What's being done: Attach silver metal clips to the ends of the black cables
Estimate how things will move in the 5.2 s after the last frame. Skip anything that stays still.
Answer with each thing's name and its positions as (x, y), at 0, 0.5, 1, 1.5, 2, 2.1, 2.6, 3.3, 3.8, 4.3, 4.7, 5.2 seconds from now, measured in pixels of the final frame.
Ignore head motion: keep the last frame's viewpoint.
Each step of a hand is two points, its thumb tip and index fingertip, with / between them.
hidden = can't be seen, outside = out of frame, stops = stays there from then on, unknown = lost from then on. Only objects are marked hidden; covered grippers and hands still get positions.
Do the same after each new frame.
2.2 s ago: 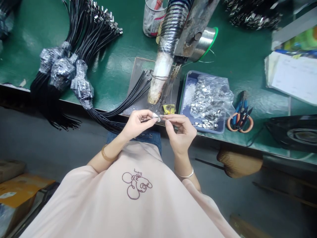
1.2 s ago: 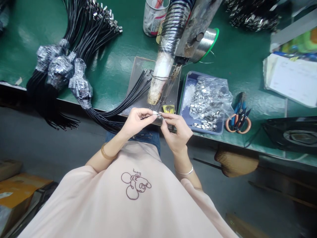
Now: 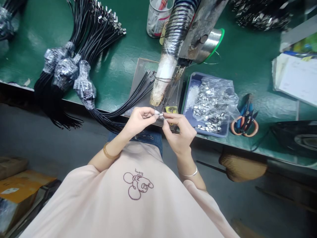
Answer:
black cable: (149, 116) (148, 121) (149, 120) (150, 115) (150, 114) (149, 114) (149, 115) (149, 120) (150, 116) (148, 117) (147, 121) (148, 127)
silver metal clip: (161, 116) (160, 122) (162, 118) (161, 116) (162, 114) (161, 114) (161, 116) (164, 120) (162, 114) (160, 116) (160, 120) (157, 124)
left hand: (164, 118)/(159, 118) (164, 125)/(157, 126) (164, 123)/(160, 123) (163, 118)/(160, 119) (163, 116)/(159, 117) (163, 116)/(160, 117) (160, 117)/(159, 118) (162, 123)/(158, 124) (161, 117)/(160, 119) (161, 118)/(158, 120) (158, 122)/(156, 126) (155, 128)/(154, 129)
right hand: (164, 121)/(164, 125) (162, 122)/(161, 125) (166, 123)/(163, 124) (165, 120)/(162, 122) (165, 118)/(163, 120) (165, 118)/(162, 121) (163, 120)/(163, 124) (167, 120)/(166, 125) (164, 119)/(161, 121) (162, 120)/(160, 125) (164, 119)/(164, 123) (160, 126)/(161, 126)

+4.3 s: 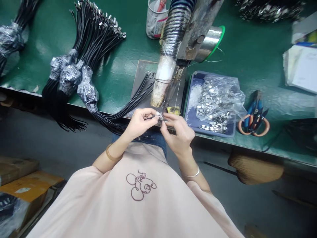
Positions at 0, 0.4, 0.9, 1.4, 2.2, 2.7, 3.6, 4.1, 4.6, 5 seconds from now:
black cable: (150, 118) (148, 122) (150, 128) (148, 134) hidden hidden hidden hidden hidden hidden
silver metal clip: (161, 117) (162, 121) (159, 125) (160, 140) hidden hidden hidden hidden hidden hidden
silver metal clip: hidden hidden hidden hidden hidden (171, 122) (164, 123) (162, 123) (164, 118) (163, 116)
left hand: (162, 119)/(159, 121) (160, 123)/(158, 127) (157, 129)/(156, 130) (161, 143)/(156, 140) (162, 125)/(154, 127) (159, 124)/(155, 126) (159, 125)/(158, 130) (160, 126)/(159, 131) (164, 121)/(161, 122) (160, 116)/(158, 121)
right hand: (164, 121)/(162, 126) (166, 119)/(166, 124) (162, 127)/(163, 127) (192, 113)/(193, 115) (199, 113)/(200, 116) (173, 122)/(172, 124) (167, 120)/(165, 129) (163, 121)/(167, 132) (168, 123)/(165, 126) (166, 120)/(163, 123)

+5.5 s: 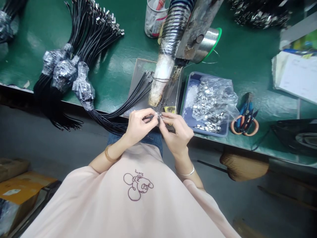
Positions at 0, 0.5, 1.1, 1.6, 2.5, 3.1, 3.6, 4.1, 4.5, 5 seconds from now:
black cable: (149, 118) (149, 117) (149, 121) (147, 132) (148, 117) (149, 117) (149, 124) hidden hidden hidden
silver metal clip: (159, 115) (160, 114) (159, 117) (157, 134) (160, 115) (160, 115) (160, 126) hidden hidden hidden
black cable: hidden hidden hidden hidden hidden hidden hidden hidden (137, 97) (143, 124)
silver metal clip: hidden hidden hidden hidden hidden hidden hidden hidden (197, 124) (186, 126)
left hand: (156, 116)/(157, 121) (156, 115)/(156, 121) (156, 119)/(153, 123) (156, 135)/(151, 137) (158, 116)/(157, 119) (158, 115)/(156, 119) (156, 128)/(152, 130) (148, 129)/(147, 131) (139, 95)/(140, 96) (159, 126)/(154, 128)
right hand: (162, 120)/(160, 123) (163, 117)/(160, 121) (161, 120)/(160, 124) (225, 134)/(222, 132) (163, 118)/(161, 120) (163, 118)/(160, 121) (166, 125)/(165, 128) (202, 121)/(208, 127) (189, 124)/(200, 127) (190, 123)/(195, 129)

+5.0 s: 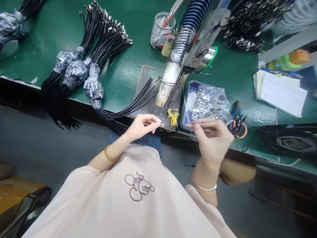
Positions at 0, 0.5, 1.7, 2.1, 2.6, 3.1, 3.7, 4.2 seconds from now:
silver metal clip: (188, 126) (166, 120) (164, 120) (165, 123) (162, 121) (167, 120) stops
right hand: (192, 123)/(197, 128) (170, 123)/(169, 125) (166, 122)/(165, 123) (167, 124)/(164, 125) (164, 124)/(162, 126) (171, 124)/(171, 125) stops

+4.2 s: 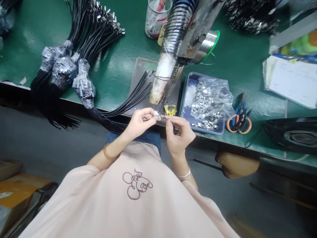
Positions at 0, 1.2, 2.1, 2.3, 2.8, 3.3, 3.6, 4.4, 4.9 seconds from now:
right hand: (166, 122)/(165, 122) (163, 118)/(160, 121) (165, 115)/(163, 118) (164, 115)/(163, 118) (164, 117)/(162, 120) (163, 117)/(162, 122) (163, 117)/(162, 120) (162, 118)/(161, 121) (163, 115)/(162, 119)

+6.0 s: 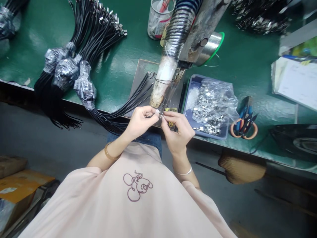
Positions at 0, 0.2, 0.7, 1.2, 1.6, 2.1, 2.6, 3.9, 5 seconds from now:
left hand: (163, 116)/(158, 118) (162, 116)/(158, 118) (160, 119)/(157, 122) (161, 119)/(158, 121) (159, 117)/(158, 118) (158, 118)/(157, 119) (158, 118)/(157, 119) (158, 121)/(157, 123) (160, 118)/(159, 119)

